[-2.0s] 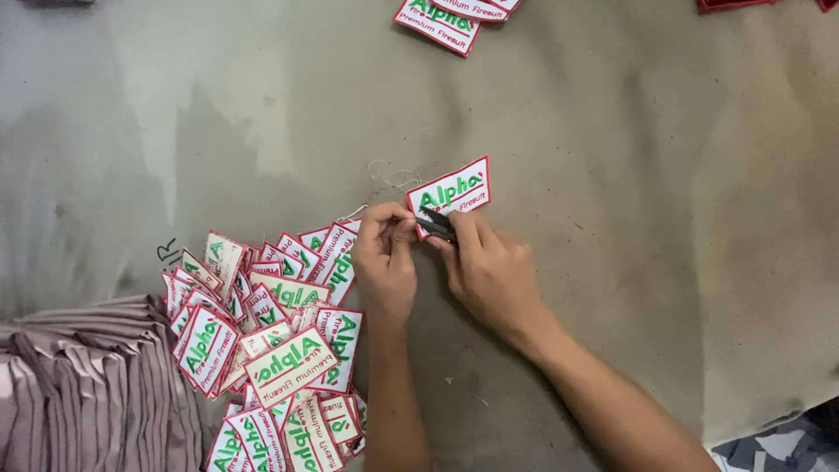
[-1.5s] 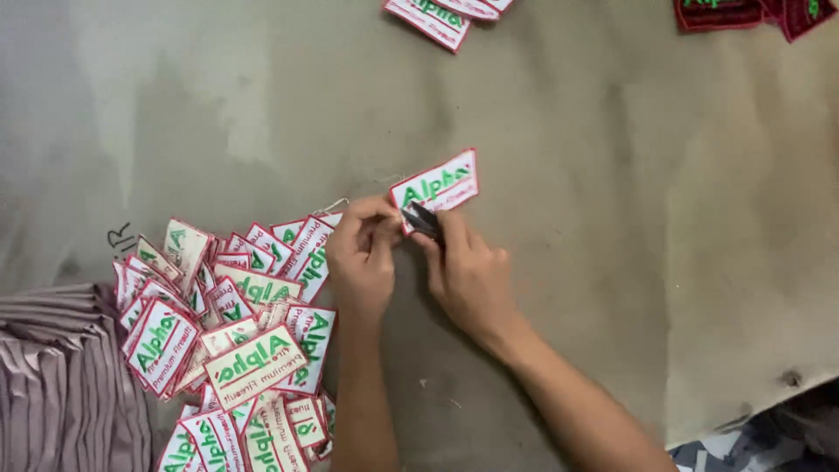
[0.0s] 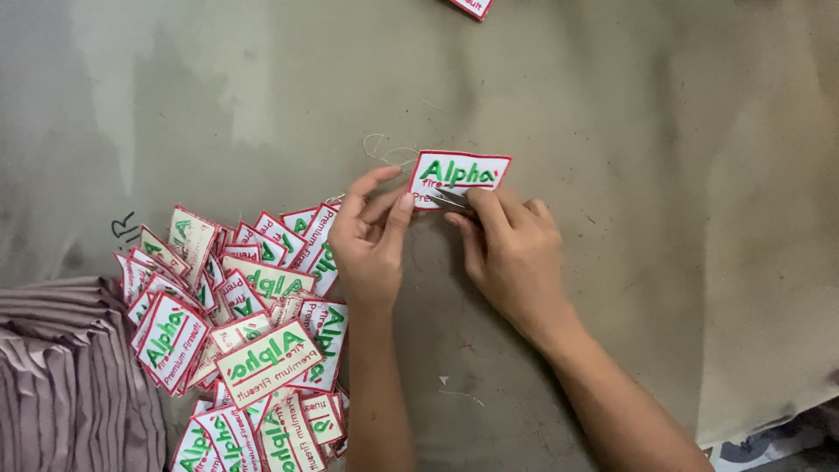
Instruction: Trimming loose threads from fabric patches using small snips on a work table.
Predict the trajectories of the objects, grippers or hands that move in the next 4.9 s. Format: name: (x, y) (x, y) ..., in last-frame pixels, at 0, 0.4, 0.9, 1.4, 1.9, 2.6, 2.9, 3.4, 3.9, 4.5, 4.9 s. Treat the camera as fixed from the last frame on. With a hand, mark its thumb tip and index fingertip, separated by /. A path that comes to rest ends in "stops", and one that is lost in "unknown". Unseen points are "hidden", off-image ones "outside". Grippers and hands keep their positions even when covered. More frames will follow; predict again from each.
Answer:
white Alpha patch with red border: (459, 181) (467, 182) (462, 176) (460, 187) (464, 185) (473, 189) (466, 189) (461, 191) (461, 211) stops
small metal thread snips: (458, 203) (454, 201) (463, 198) (453, 207) (466, 200) (463, 202) (479, 194) (452, 210) (516, 213) (468, 198) (456, 201)
left hand: (409, 197)/(400, 173) (418, 200)/(419, 182) (414, 202)/(413, 187) (420, 203)/(420, 193) (415, 199)/(417, 187) (428, 206)/(438, 194) (421, 206)/(427, 194) (419, 206)/(425, 198) (403, 200)/(414, 194) (426, 201)/(420, 188) (428, 201)/(421, 190)
right hand: (454, 215)/(464, 203) (451, 213)/(462, 200) (459, 209)/(469, 201) (451, 218)/(459, 214) (461, 210)/(474, 199) (459, 210)/(469, 200) (477, 208)/(481, 197) (455, 217)/(461, 213) (477, 199)/(485, 194) (454, 214)/(477, 185) (455, 215)/(469, 194)

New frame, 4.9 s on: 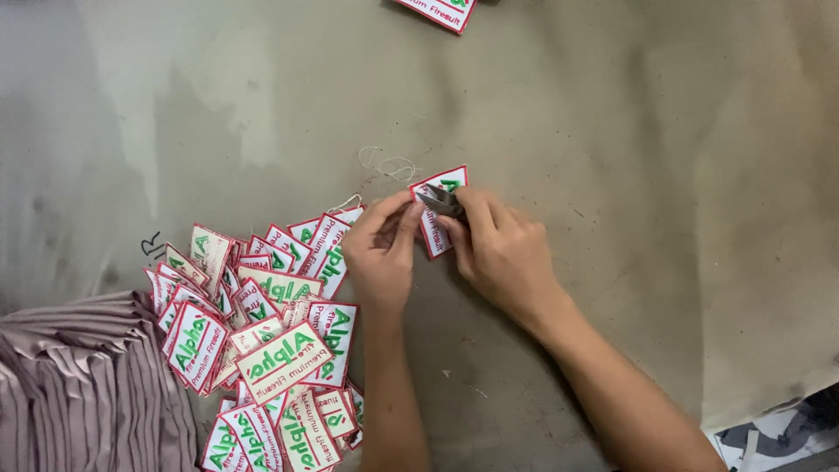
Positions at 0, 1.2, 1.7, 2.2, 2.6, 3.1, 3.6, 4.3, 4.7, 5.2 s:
white Alpha patch with red border: (444, 211) (442, 220) (443, 220) (445, 216) (441, 212) (437, 235) (460, 203) (424, 210) (427, 211) (421, 218)
small metal thread snips: (444, 203) (446, 208) (445, 208) (444, 207) (464, 195) (473, 216) (503, 188) (440, 215) stops
left hand: (417, 205)/(411, 195) (420, 208)/(420, 198) (421, 207)/(420, 198) (426, 211)/(423, 202) (413, 206)/(409, 196) (417, 203)/(412, 197) (419, 202)/(429, 212) (385, 196)/(405, 213) (390, 207)/(409, 227) (402, 199)/(398, 187)
right hand: (444, 217)/(457, 196) (445, 219)/(455, 202) (445, 216)/(452, 205) (443, 215)/(449, 209) (464, 199)/(468, 197) (443, 222)/(454, 233) (481, 186)/(486, 202) (439, 226)/(455, 220) (447, 220)/(462, 222) (438, 223)/(458, 213)

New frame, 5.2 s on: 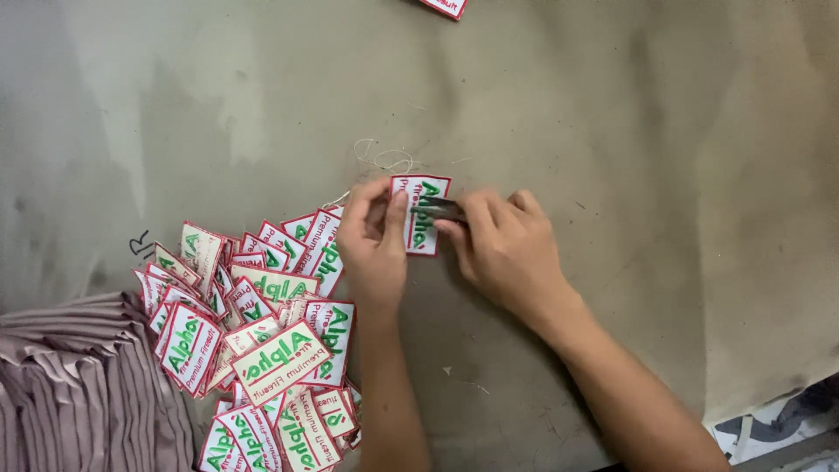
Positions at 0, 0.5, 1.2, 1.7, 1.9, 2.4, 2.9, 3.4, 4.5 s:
white Alpha patch with red border: (419, 214) (429, 222) (430, 226) (428, 229) (431, 231) (430, 232) (416, 207) stops
left hand: (400, 194)/(395, 181) (409, 199)/(411, 187) (409, 205)/(406, 188) (413, 204)/(419, 194) (415, 204)/(421, 196) (415, 205)/(419, 199) (380, 194)/(382, 185) (377, 204)/(372, 200) (383, 199)/(364, 187)
right hand: (437, 218)/(458, 208) (447, 206)/(461, 192) (448, 208)/(459, 197) (441, 213)/(454, 198) (446, 210)/(452, 200) (444, 210)/(452, 206) (446, 206)/(463, 196) (444, 215)/(456, 200) (430, 233)/(442, 217)

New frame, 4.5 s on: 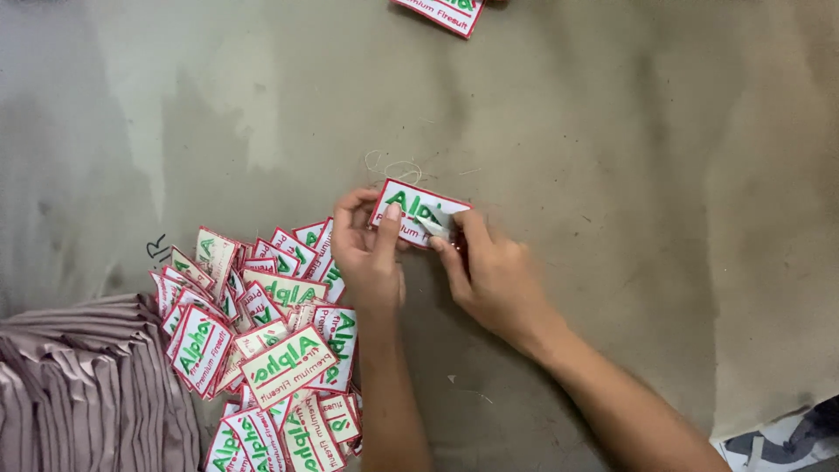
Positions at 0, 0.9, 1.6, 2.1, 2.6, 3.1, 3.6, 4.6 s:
white Alpha patch with red border: (419, 216) (437, 203) (437, 203) (432, 199) (437, 198) (433, 199) (434, 200) (437, 207)
small metal thread snips: (443, 227) (450, 213) (457, 212) (451, 212) (447, 212) (451, 210) (443, 213) (441, 215)
left hand: (392, 209)/(374, 196) (415, 213)/(406, 198) (410, 210)/(403, 193) (404, 208)/(402, 190) (400, 207)/(398, 192) (401, 208)/(400, 192) (406, 206)/(404, 192) (401, 209)/(404, 197)
right hand: (438, 242)/(449, 227) (454, 223)/(455, 219) (451, 223)/(460, 213) (448, 224)/(459, 214) (446, 223)/(454, 207) (448, 224)/(458, 198) (437, 230)/(451, 200) (440, 229)/(449, 205)

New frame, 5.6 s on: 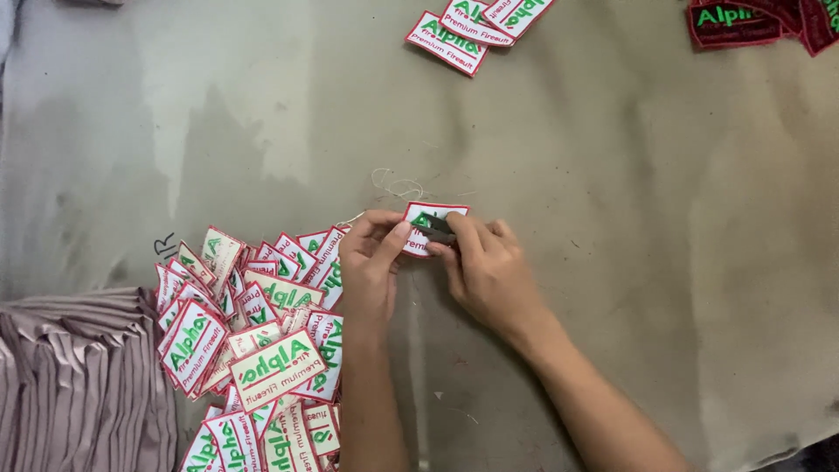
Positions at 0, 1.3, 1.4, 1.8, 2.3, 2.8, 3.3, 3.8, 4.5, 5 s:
white Alpha patch with red border: (434, 229) (440, 220) (434, 210) (426, 207) (413, 224) (407, 231) (420, 213) (411, 201) stops
small metal thread snips: (439, 231) (440, 229) (443, 229) (493, 227) (475, 235) (474, 246) (488, 226) (442, 232) (445, 229) (434, 229)
left hand: (401, 227)/(406, 219) (409, 219)/(406, 214) (397, 216)/(397, 211) (379, 214)/(388, 204) (388, 216)/(405, 219) (360, 210)/(396, 220) (417, 224)/(418, 235) (407, 219)/(409, 221) (416, 226)/(419, 233) (412, 225)/(417, 241)
right hand: (432, 240)/(441, 224) (442, 236)/(452, 235) (441, 235)/(450, 236) (460, 221)/(470, 209) (451, 225)/(456, 228) (447, 236)/(451, 241) (462, 223)/(474, 228) (439, 241)/(450, 229) (439, 238)/(450, 229) (439, 242)/(449, 239)

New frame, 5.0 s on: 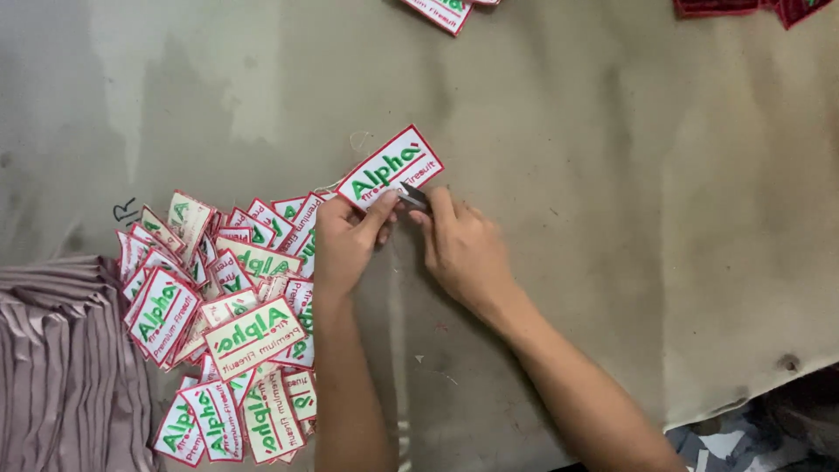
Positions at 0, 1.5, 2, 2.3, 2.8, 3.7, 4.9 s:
white Alpha patch with red border: (391, 170) (399, 153) (397, 157) (392, 154) (395, 160) (403, 172) (383, 160)
small metal thread snips: (416, 198) (411, 190) (408, 193) (411, 192) (416, 190) (475, 179) (437, 181)
left hand: (392, 193)/(398, 210) (402, 185)/(391, 181) (396, 189)/(389, 187) (390, 184)/(381, 183) (389, 188)/(386, 191) (423, 191)/(410, 178) (393, 181)/(397, 184)
right hand: (420, 211)/(430, 208) (419, 202)/(424, 199) (412, 204)/(420, 203) (416, 201)/(426, 201) (420, 196)/(430, 204) (445, 170)/(434, 183) (440, 193)/(443, 169)

